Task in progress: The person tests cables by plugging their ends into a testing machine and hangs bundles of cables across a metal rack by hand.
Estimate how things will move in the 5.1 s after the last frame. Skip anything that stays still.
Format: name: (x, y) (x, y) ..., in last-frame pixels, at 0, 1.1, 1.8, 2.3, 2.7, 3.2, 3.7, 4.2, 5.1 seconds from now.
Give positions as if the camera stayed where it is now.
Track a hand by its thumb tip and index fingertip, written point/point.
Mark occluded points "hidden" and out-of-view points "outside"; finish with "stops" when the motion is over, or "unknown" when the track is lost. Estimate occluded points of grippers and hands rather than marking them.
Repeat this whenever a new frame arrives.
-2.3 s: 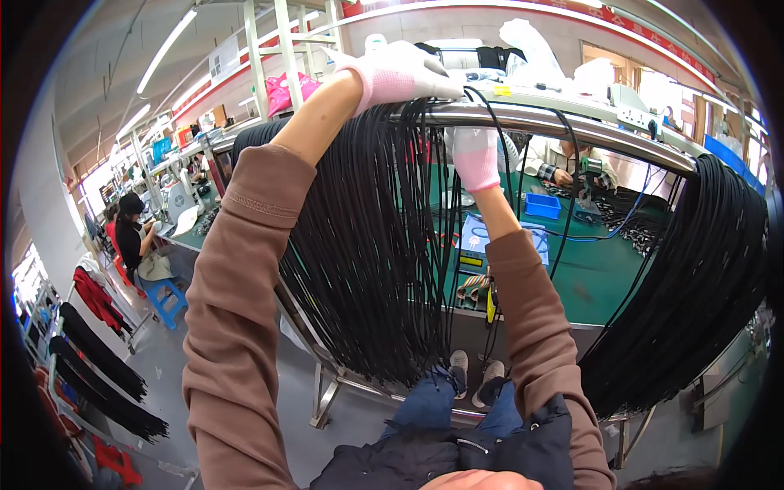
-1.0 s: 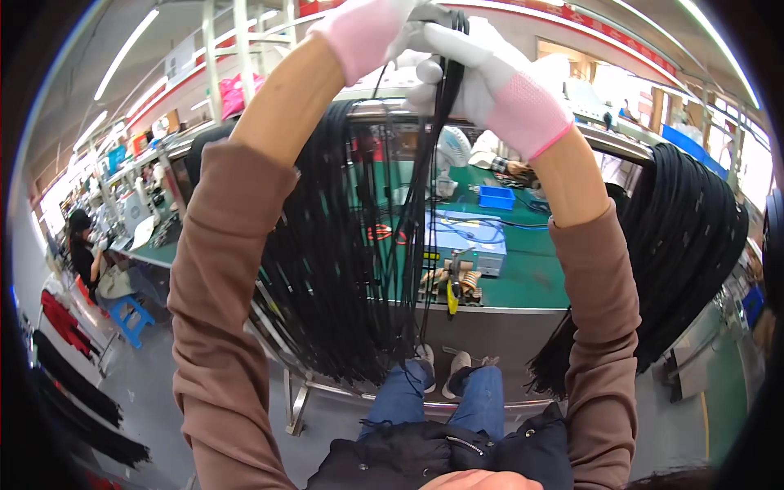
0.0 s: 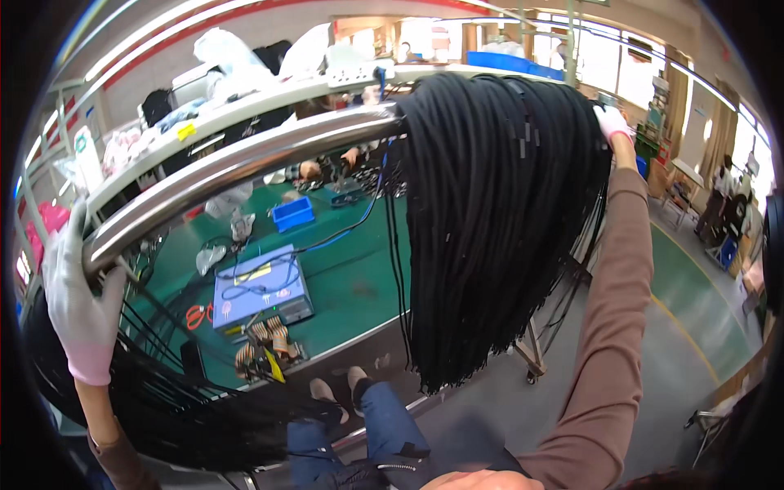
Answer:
bundle of black cables: (443, 220) (420, 282) (363, 261) (357, 312) (370, 302) (338, 240) (341, 280) (326, 263) (312, 248)
left hand: (102, 275)/(86, 212) (308, 156)/(305, 92) (404, 54)/(385, 10) (344, 180)/(320, 130) (362, 105)/(340, 69) (325, 79)/(311, 74) (370, 119)/(333, 91) (352, 98)/(339, 88) unknown
right hand: (599, 104)/(604, 110) (411, 161)/(427, 115) (381, 346)/(380, 329) (396, 337)/(395, 321) (401, 342)/(400, 329) (333, 334)/(332, 287) (409, 374)/(406, 344) (376, 408)/(360, 383) (351, 325)/(342, 303)

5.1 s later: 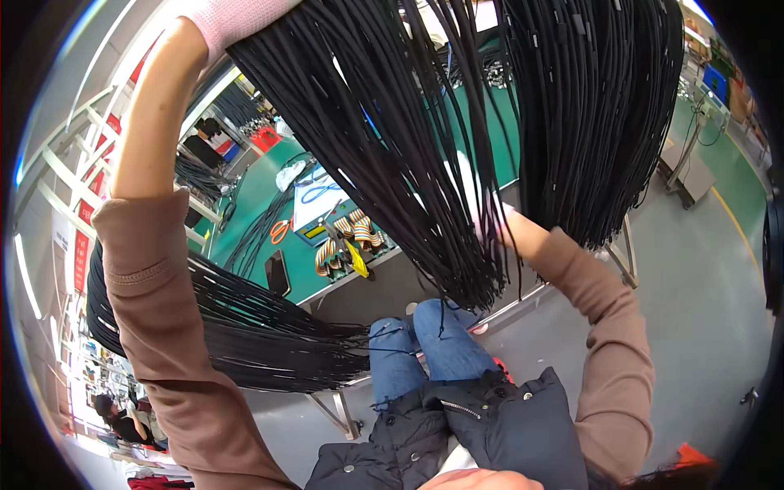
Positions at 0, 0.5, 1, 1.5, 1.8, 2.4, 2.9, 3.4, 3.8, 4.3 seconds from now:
bundle of black cables: (392, 135) (424, 157) (443, 164) (428, 158) (418, 156) (407, 140) (384, 106) (424, 145) (427, 154) (435, 175)
right hand: (439, 205)/(427, 183) (467, 275)/(450, 252) (480, 266)/(481, 248) (494, 297)/(490, 292) (509, 285)/(500, 278) (524, 315)/(525, 301) (384, 204)/(362, 160) (495, 248)/(469, 212) (454, 281)/(424, 242) (496, 333)/(498, 306)

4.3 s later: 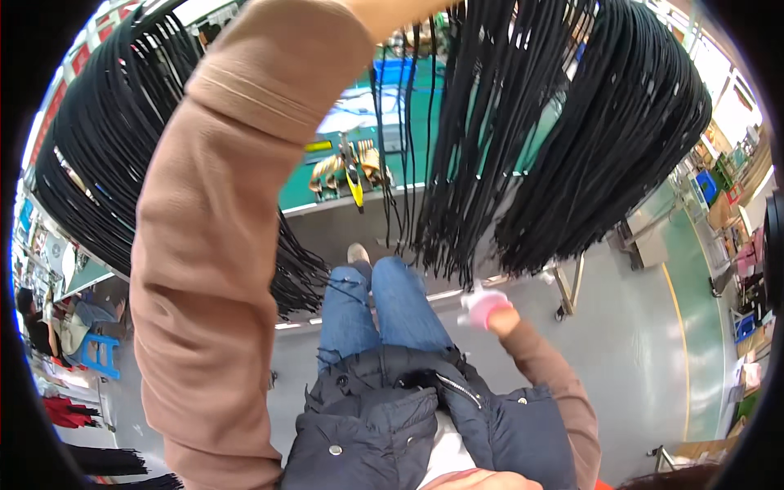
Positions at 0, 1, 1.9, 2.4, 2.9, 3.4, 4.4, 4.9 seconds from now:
bundle of black cables: (484, 129) (449, 86) (449, 86) (449, 86) (442, 144) (448, 138) stops
large bundle of black cables: (104, 159) (104, 159) (97, 211) (103, 227) (135, 250) stops
black braided cable: hidden hidden hidden hidden hidden hidden (419, 240) (407, 262)
left hand: outside (374, 165)/(353, 115) (76, 207)/(49, 203) (76, 235)/(70, 240) (201, 220)/(166, 179) (328, 88)/(332, 61) (350, 259)/(363, 259) (334, 234)/(343, 227)
right hand: (455, 303)/(459, 278) (435, 278)/(432, 248) (116, 120)/(118, 107) (132, 160)/(132, 152) outside outside (378, 271)/(369, 260) (379, 215)/(376, 216)

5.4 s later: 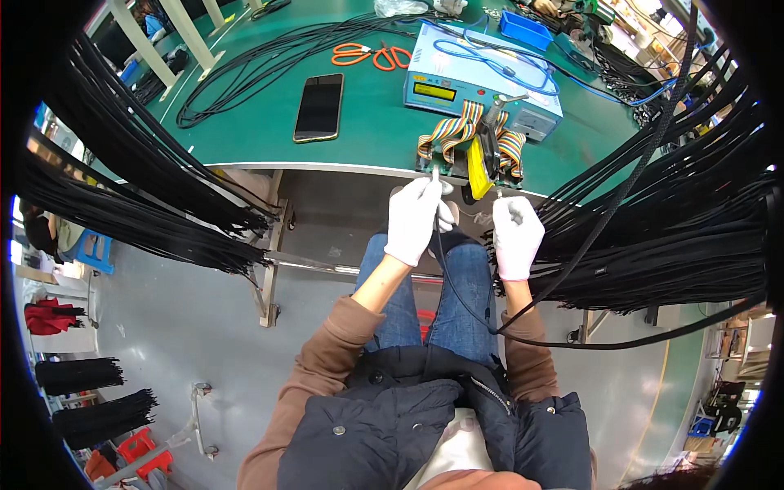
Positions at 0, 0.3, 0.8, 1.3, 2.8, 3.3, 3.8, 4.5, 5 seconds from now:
black braided cable: (533, 304) (537, 301) (530, 292) (436, 239) (237, 103) stops
black braided cable: hidden hidden hidden hidden (560, 145) (468, 242) (474, 252) (540, 260) (528, 260)
left hand: (435, 188)/(448, 191) (432, 181)/(447, 183) (429, 212)/(445, 214) (349, 240)/(344, 197) (428, 235)/(435, 247) (449, 252)/(457, 250) (441, 211)/(449, 212) (437, 184)/(435, 190) (428, 216)/(429, 218)
right hand: (499, 206)/(498, 207) (502, 205)/(502, 207) (503, 197)/(507, 203) (708, 207)/(730, 188) (500, 211)/(487, 208) (474, 282)/(467, 259) (504, 209)/(492, 202) (499, 207)/(500, 209) (503, 198)/(506, 205)

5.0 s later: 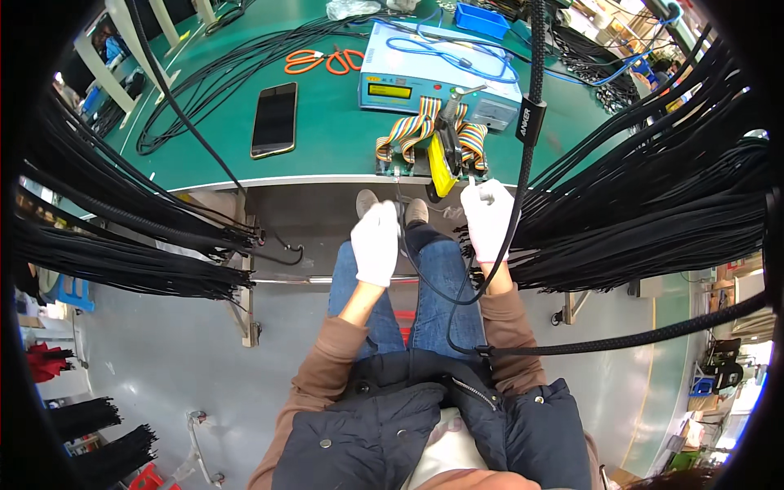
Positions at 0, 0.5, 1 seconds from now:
black braided cable: (502, 251) (292, 282) (292, 453)
left hand: (396, 218)/(397, 220) (311, 238)/(308, 204) (524, 447)/(621, 418)
right hand: (470, 192)/(474, 198) (529, 189)/(533, 176) unknown

